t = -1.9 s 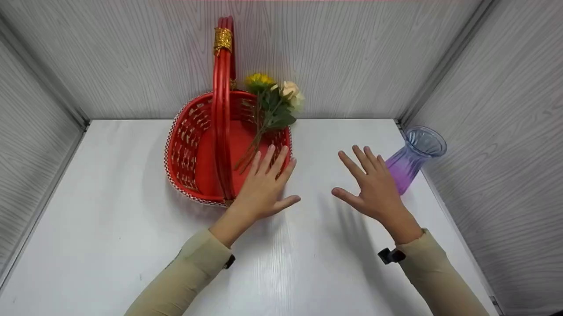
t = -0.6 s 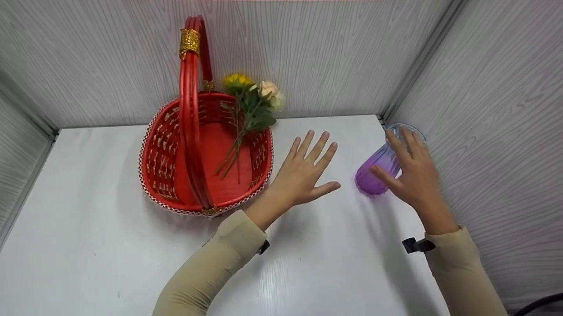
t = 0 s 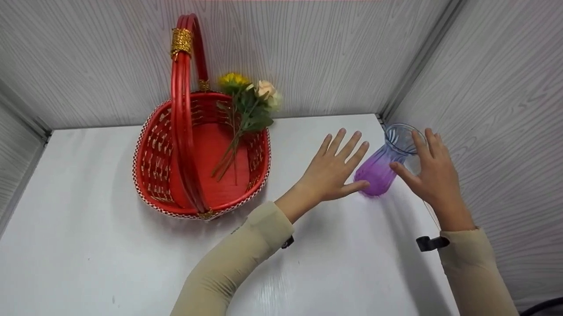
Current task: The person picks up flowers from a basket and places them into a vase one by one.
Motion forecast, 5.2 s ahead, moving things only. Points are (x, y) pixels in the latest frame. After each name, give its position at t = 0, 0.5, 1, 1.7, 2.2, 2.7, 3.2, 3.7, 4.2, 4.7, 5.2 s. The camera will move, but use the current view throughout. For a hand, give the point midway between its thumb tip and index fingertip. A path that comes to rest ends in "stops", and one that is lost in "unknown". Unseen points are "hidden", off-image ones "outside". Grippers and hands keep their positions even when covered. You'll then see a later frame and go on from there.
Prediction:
blue and purple glass vase: (386, 163) (386, 163) (386, 163) (389, 160) (382, 159) (376, 159) (366, 157) (355, 156) (345, 153) (339, 153) (328, 151)

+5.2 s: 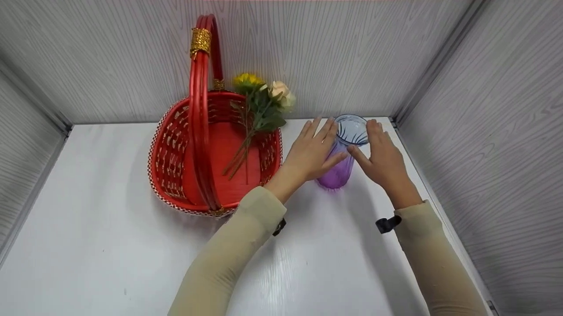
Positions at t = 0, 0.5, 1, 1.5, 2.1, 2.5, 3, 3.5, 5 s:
blue and purple glass vase: (341, 153) (335, 151) (327, 149) stops
left hand: (338, 135) (331, 133) (321, 132) (312, 136) (294, 161) unknown

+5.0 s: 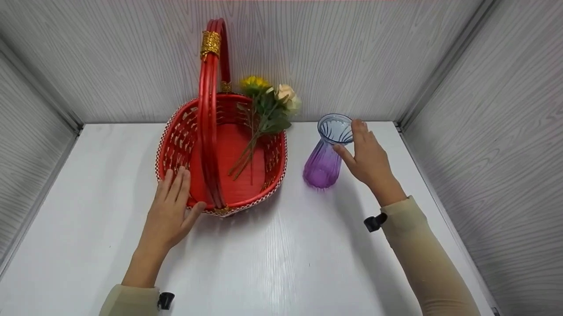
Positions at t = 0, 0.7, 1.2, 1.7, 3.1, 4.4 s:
right hand: (341, 129) (346, 126) (293, 143) (256, 137) (249, 142) (246, 135)

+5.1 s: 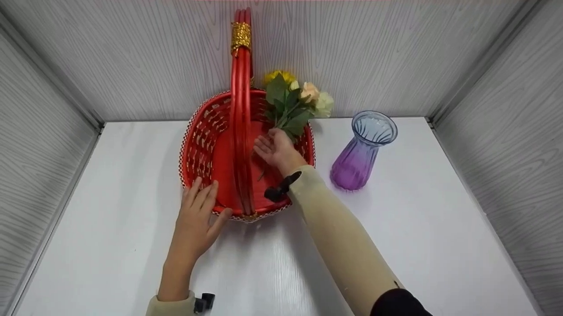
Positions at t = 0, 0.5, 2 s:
peach rose with leafy stem: (291, 118) (296, 121) (306, 99)
right hand: (264, 128) (266, 125) (285, 109)

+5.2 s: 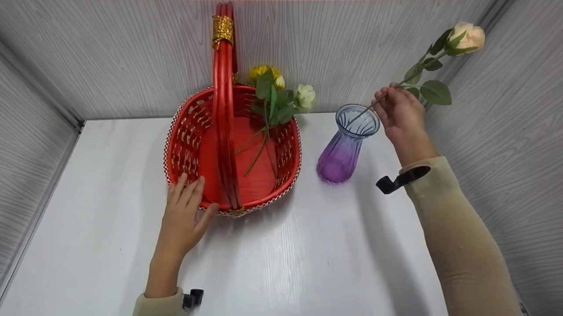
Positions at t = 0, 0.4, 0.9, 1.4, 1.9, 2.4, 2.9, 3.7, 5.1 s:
peach rose with leafy stem: (415, 75) (414, 71) (407, 62) (382, 61) (363, 67) (359, 73) (356, 80) (358, 86) (346, 123)
right hand: (384, 84) (382, 86) (374, 83) (361, 87) (349, 93) (347, 98) (345, 104) (349, 111) (361, 103)

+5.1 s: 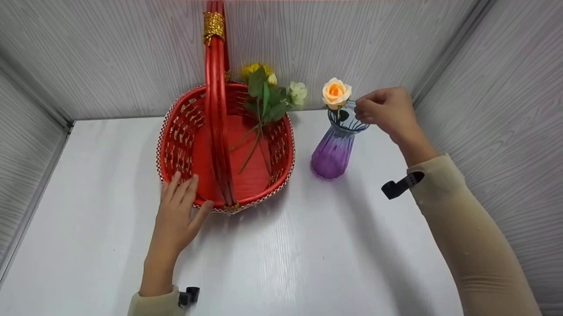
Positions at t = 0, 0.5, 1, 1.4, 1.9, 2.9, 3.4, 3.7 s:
right hand: (352, 99) (331, 107) (297, 121) (280, 120) (266, 123) (264, 116) (262, 118) (258, 127)

